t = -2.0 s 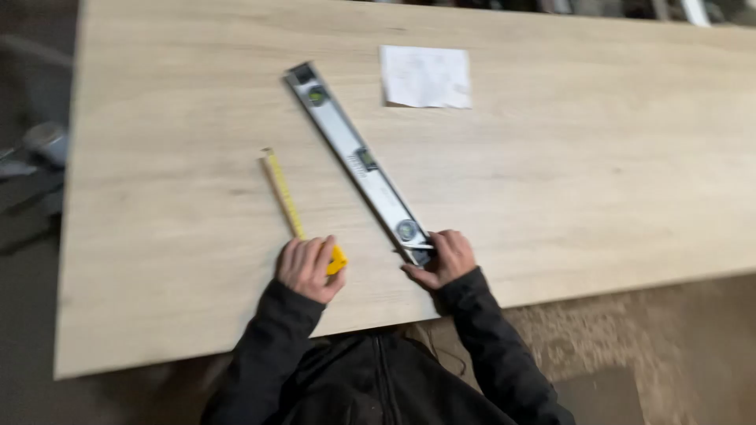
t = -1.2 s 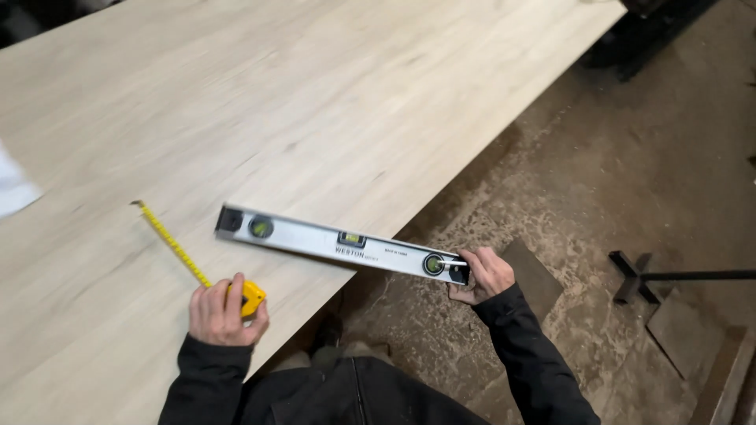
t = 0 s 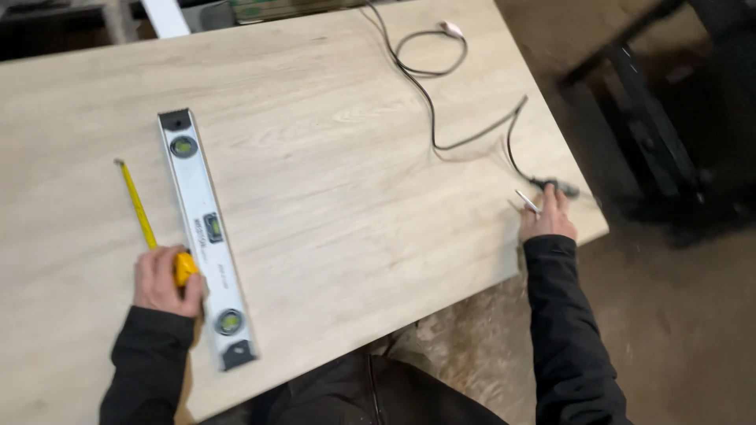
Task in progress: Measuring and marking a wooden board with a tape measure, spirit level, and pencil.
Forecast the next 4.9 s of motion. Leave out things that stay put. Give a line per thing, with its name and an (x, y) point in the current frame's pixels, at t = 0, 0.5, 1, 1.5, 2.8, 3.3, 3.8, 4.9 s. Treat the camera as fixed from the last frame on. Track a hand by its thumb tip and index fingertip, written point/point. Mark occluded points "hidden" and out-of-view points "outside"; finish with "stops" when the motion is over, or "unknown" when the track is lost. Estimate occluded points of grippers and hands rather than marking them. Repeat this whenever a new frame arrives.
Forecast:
yellow tape measure: (181, 268) (249, 277) (330, 230) (312, 250) (422, 114) (427, 115) (396, 135) (179, 408)
silver spirit level: (207, 236) (254, 231) (335, 181) stops
white pencil: (528, 202) (653, 122) (599, 120) hidden (492, 100) (487, 85) (453, 82) (195, 299)
black power cord with plug: (432, 112) (411, 87) hidden hidden hidden hidden hidden hidden
left hand: (196, 276)/(180, 249) (272, 265)/(245, 250) (348, 223)/(338, 213) (302, 247)/(298, 245) (424, 115)/(421, 114) (434, 121)/(432, 109) (411, 137)/(408, 130) (178, 392)/(163, 401)
right hand: (527, 208)/(550, 185) (649, 127)/(669, 138) (588, 121)/(600, 124) (495, 157)/(495, 150) (486, 104)/(489, 96) (478, 96)/(481, 93) (443, 91)/(446, 93) (201, 300)/(198, 291)

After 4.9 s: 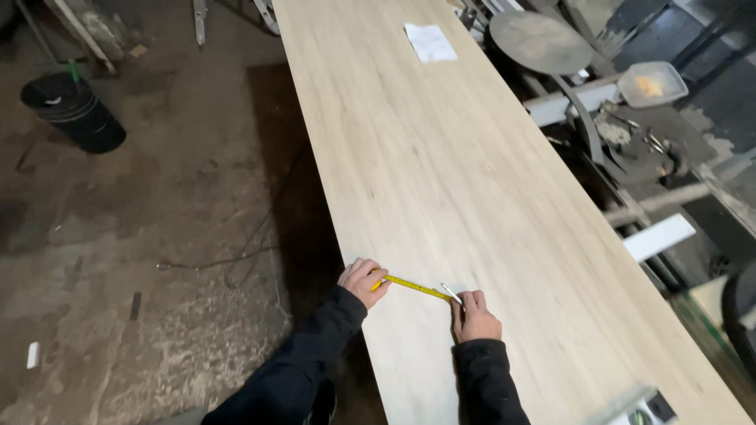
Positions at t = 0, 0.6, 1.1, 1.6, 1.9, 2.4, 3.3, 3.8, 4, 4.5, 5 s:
yellow tape measure: (377, 282) (384, 270) (379, 267) (480, 404) outside outside outside outside outside outside outside
white pencil: (454, 296) (461, 282) (459, 274) outside outside outside outside outside outside outside outside
left hand: (388, 282)/(385, 273) (396, 281)/(395, 262) (391, 276)/(391, 262) (490, 420)/(497, 410) outside outside outside outside outside outside outside
right hand: (453, 301)/(459, 299) (462, 286)/(464, 283) (462, 284)/(467, 281) outside outside outside outside outside outside outside outside

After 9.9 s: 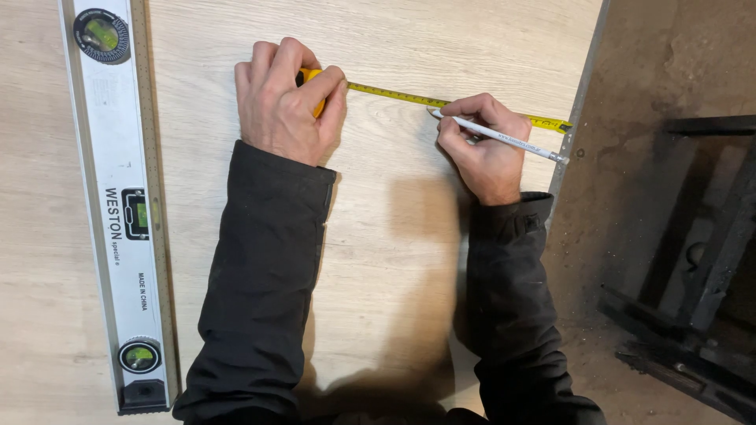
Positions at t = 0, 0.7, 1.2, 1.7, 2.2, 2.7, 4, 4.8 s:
yellow tape measure: (311, 83) (312, 126) outside (222, 417) stops
white pencil: (497, 136) (472, 265) outside (499, 375) (512, 343) hidden (488, 328) (481, 319)
large light wooden board: (203, 189) (203, 189) (203, 189) (203, 189) outside outside outside outside
left hand: (339, 85)/(335, 84) (342, 144)/(340, 144) outside outside (16, 343)/outside outside outside outside
right hand: (446, 117)/(449, 114) (480, 223)/(470, 205) outside/(452, 413) (481, 352)/(494, 356) (493, 324)/(508, 324) (491, 328)/(490, 329) (470, 301)/(473, 305) (465, 293)/(469, 307)

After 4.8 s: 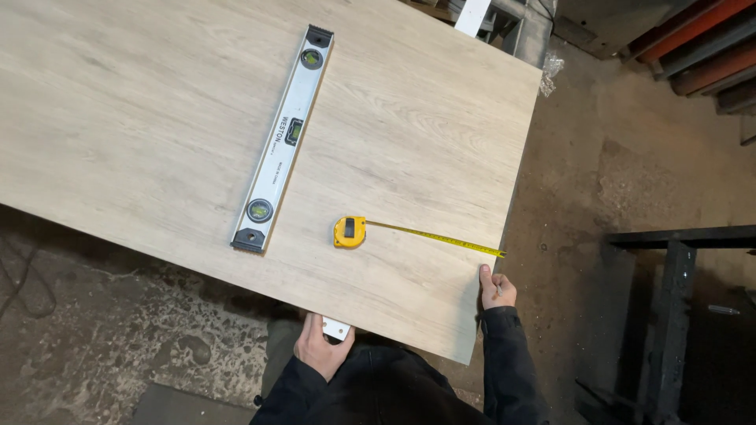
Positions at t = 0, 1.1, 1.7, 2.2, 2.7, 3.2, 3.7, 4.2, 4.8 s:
white pencil: (497, 290) (506, 301) (494, 292) (492, 296) (503, 295) (511, 285) (508, 287) (496, 292) (477, 301)
long white bar: (335, 328) (323, 337) (335, 333) (336, 332) (340, 333) (347, 336) (343, 334) (317, 364) (317, 364)
large light wooden board: (242, 124) (249, 131) (261, 136) (248, 135) (224, 131) (211, 127) (209, 122) (174, 105) (179, 112)
left hand: (353, 327)/(327, 304) (332, 339)/(306, 335) (347, 351)/(311, 342) (354, 338)/(324, 309) (360, 342)/(326, 306) (364, 343)/(338, 313) (364, 344)/(339, 315) (269, 356)/(264, 348) (163, 331)/(151, 322)
right hand: (484, 267)/(488, 285) (488, 272)/(493, 287) (486, 264)/(493, 283) (486, 266)/(494, 287) (489, 270)/(497, 285) (492, 264)/(503, 281) (498, 263)/(503, 280) (496, 273)/(502, 292) (476, 282)/(488, 296)

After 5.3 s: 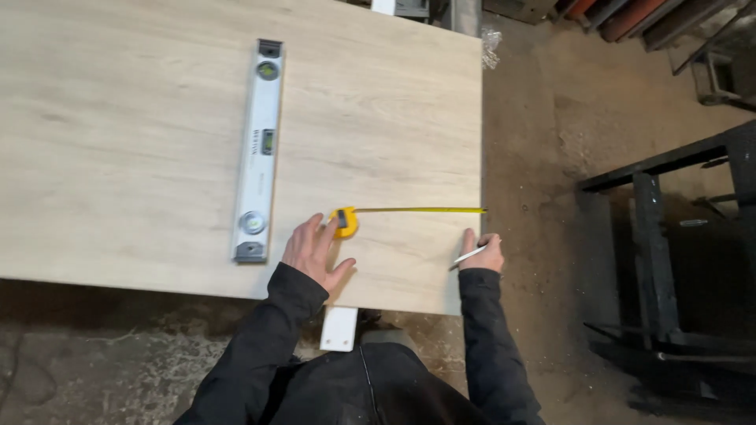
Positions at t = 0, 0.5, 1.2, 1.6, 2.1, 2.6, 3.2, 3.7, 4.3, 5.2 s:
yellow tape measure: (344, 222) (340, 186) (345, 124) (339, 127) (351, 126) (345, 115) (345, 84) (359, 92) (352, 133) (344, 142)
white pencil: (470, 254) (504, 253) (453, 159) (453, 148) (455, 145) (457, 144) (412, 137) (415, 140) (470, 154) (476, 164)
left hand: (348, 257)/(332, 218) (366, 193)/(368, 170) (361, 104)/(364, 96) (361, 97)/(364, 89) (365, 98)/(367, 87) (359, 96)/(362, 86) (361, 69)/(359, 66) (372, 77)/(372, 71) (370, 118)/(370, 114) (356, 125)/(348, 127)
right hand: (469, 228)/(480, 243) (488, 225)/(503, 225) (446, 144)/(456, 136) (445, 138)/(454, 129) (446, 135)/(452, 128) (446, 130)/(456, 127) (405, 124)/(400, 118) (407, 122)/(403, 121) (465, 133)/(472, 131) (465, 141)/(474, 143)

